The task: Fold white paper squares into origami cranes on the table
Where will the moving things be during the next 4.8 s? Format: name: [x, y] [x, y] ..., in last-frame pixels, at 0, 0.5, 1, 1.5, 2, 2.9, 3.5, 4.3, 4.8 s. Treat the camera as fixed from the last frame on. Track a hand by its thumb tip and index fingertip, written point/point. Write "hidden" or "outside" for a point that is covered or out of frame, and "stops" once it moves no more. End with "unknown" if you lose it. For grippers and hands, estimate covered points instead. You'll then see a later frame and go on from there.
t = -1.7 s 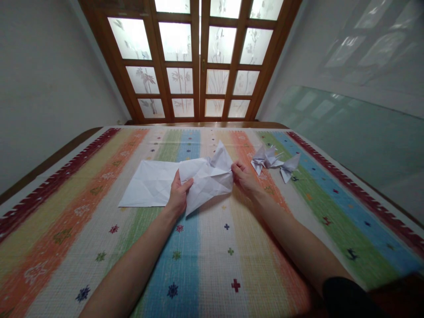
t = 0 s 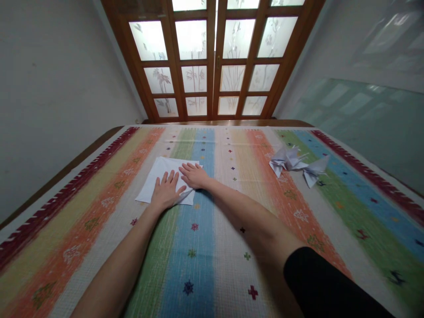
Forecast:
white origami crane paper: [279, 161] [279, 161] [280, 157] [271, 155] [227, 185] [223, 181] [229, 183] [227, 183] [225, 184]
left hand: [184, 186]/[178, 173] [180, 184]/[170, 172] [197, 191]/[194, 178] [198, 182]/[192, 172] [228, 191]/[225, 181] [213, 186]/[213, 179] [222, 188]/[220, 186] [220, 187]/[217, 189] [218, 187]/[219, 180]
right hand: [181, 178]/[178, 169] [208, 212]/[200, 194] [278, 162]/[275, 161] [273, 161]/[272, 161] [233, 184]/[231, 184] [221, 190]/[223, 188] [222, 191]/[222, 187] [222, 194]/[226, 190] [225, 188]/[228, 185]

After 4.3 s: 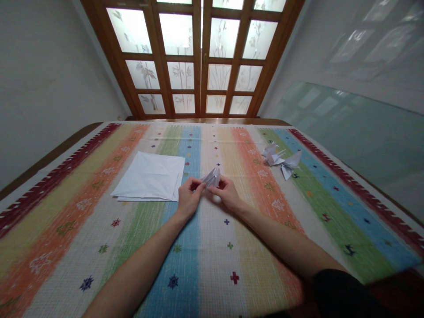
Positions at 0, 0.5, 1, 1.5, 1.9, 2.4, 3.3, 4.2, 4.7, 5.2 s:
white origami crane paper: [211, 178] [209, 180] [212, 177] [219, 171] [208, 183] [209, 186] [207, 177] [209, 188] stops
left hand: [205, 183]/[202, 185] [203, 183]/[204, 176] [209, 190]/[200, 170] [210, 193]/[209, 183] [214, 192]/[205, 178] [215, 195]/[208, 182] [212, 185]/[209, 190] [211, 189]/[205, 188] [210, 190]/[206, 190] [210, 187]/[205, 192]
right hand: [207, 189]/[212, 186] [210, 184]/[214, 181] [212, 181]/[218, 179] [220, 173]/[223, 173] [210, 189]/[211, 186] [211, 186]/[212, 189] [211, 182]/[214, 180] [207, 187]/[213, 189] [207, 187]/[211, 189] [210, 186]/[213, 182]

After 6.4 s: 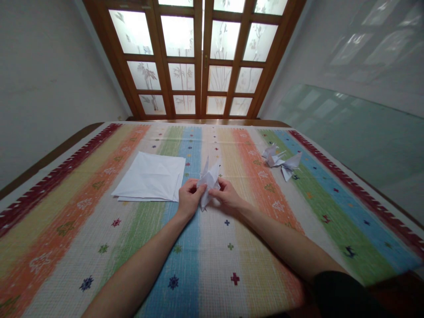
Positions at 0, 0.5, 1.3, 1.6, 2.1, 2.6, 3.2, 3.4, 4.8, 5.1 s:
white origami crane paper: [209, 182] [211, 186] [213, 187] [210, 188] [209, 192] [207, 191] [206, 189] [204, 189] [208, 191] [208, 193]
left hand: [205, 185]/[204, 188] [208, 189]/[205, 181] [207, 188]/[198, 192] [203, 184]/[207, 185] [210, 190]/[202, 192] [206, 188]/[202, 189] [202, 183]/[193, 179] [201, 182]/[193, 180] [209, 193]/[203, 197] [212, 199]/[204, 202]
right hand: [208, 191]/[210, 186] [212, 189]/[216, 186] [218, 184]/[217, 179] [211, 190]/[216, 187] [212, 188]/[212, 187] [211, 192]/[216, 188] [213, 183]/[215, 182] [214, 181]/[214, 182] [210, 197]/[214, 199] [212, 196]/[214, 198]

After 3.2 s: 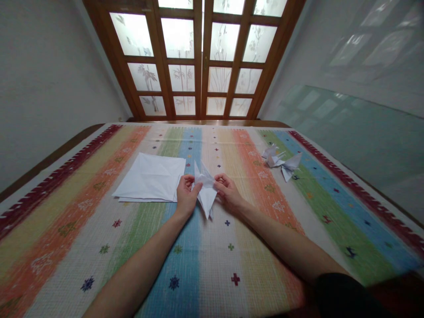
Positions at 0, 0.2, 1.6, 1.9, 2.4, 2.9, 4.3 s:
white origami crane paper: [206, 190] [204, 189] [208, 191] [209, 194] [210, 187] [207, 188] [214, 185]
left hand: [203, 184]/[193, 179] [201, 183]/[193, 181] [210, 193]/[203, 198] [213, 200]/[205, 203] [201, 181]/[196, 186] [198, 184]/[201, 188] [207, 191]/[207, 177]
right hand: [213, 183]/[215, 182] [215, 182]/[215, 183] [210, 198]/[214, 200] [213, 196]/[215, 199] [216, 178]/[219, 178] [214, 181]/[213, 184] [215, 180]/[219, 174]

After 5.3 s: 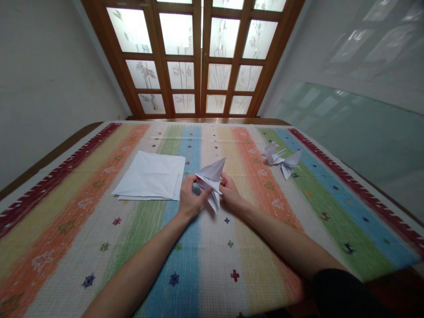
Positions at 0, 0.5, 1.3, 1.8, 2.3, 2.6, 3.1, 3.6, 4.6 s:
white origami crane paper: [212, 181] [204, 180] [199, 189] [193, 187] [211, 170] [221, 172] [210, 178] [205, 172] [217, 187]
left hand: [210, 188]/[202, 180] [200, 182]/[196, 185] [190, 175]/[185, 180] [179, 175]/[177, 179] [189, 179]/[185, 172] [182, 170]/[196, 168] [189, 180]/[198, 172] [194, 173]/[187, 168] [174, 169]/[208, 178]
right hand: [209, 184]/[212, 179] [214, 193]/[210, 190] [211, 202]/[203, 196] [211, 196]/[210, 198] [233, 161]/[235, 164] [232, 163]/[233, 164] [228, 166]/[228, 165] unknown

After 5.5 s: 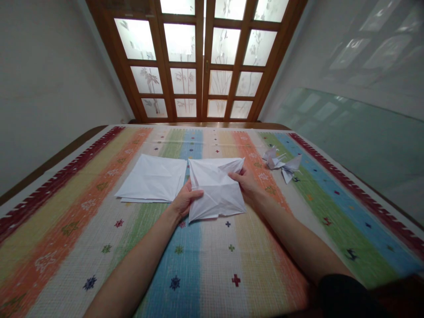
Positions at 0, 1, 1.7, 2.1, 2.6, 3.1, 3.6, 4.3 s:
left hand: [206, 195]/[204, 177] [197, 184]/[193, 174] [216, 202]/[203, 180] [213, 197]/[205, 178] [228, 208]/[220, 187] [234, 229]/[231, 201] [229, 261]/[231, 220] [217, 240]/[223, 223]
right hand: [228, 176]/[228, 170] [232, 171]/[234, 172] [221, 197]/[223, 179] [237, 216]/[234, 195] [242, 199]/[237, 197] [227, 186]/[225, 174] [230, 178]/[232, 169] [231, 173]/[235, 166]

